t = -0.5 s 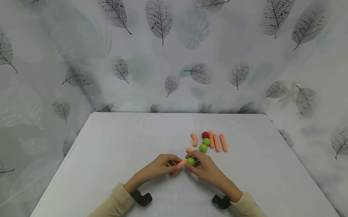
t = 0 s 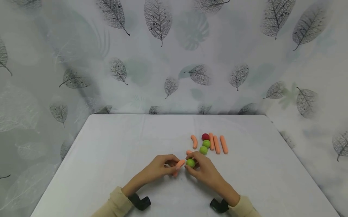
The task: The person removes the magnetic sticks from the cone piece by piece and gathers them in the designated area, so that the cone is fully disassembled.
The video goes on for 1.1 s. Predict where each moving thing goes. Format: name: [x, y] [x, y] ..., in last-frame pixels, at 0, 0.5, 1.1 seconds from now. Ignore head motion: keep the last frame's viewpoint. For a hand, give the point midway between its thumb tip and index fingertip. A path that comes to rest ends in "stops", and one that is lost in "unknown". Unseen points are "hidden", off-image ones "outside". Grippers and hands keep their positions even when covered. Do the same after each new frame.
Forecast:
curved orange magnetic stick: [178, 166] [169, 158] [165, 148]
green magnetic ball: [191, 163] [208, 149] [225, 141]
left hand: [182, 167] [172, 154] [167, 144]
right hand: [188, 164] [205, 149] [223, 141]

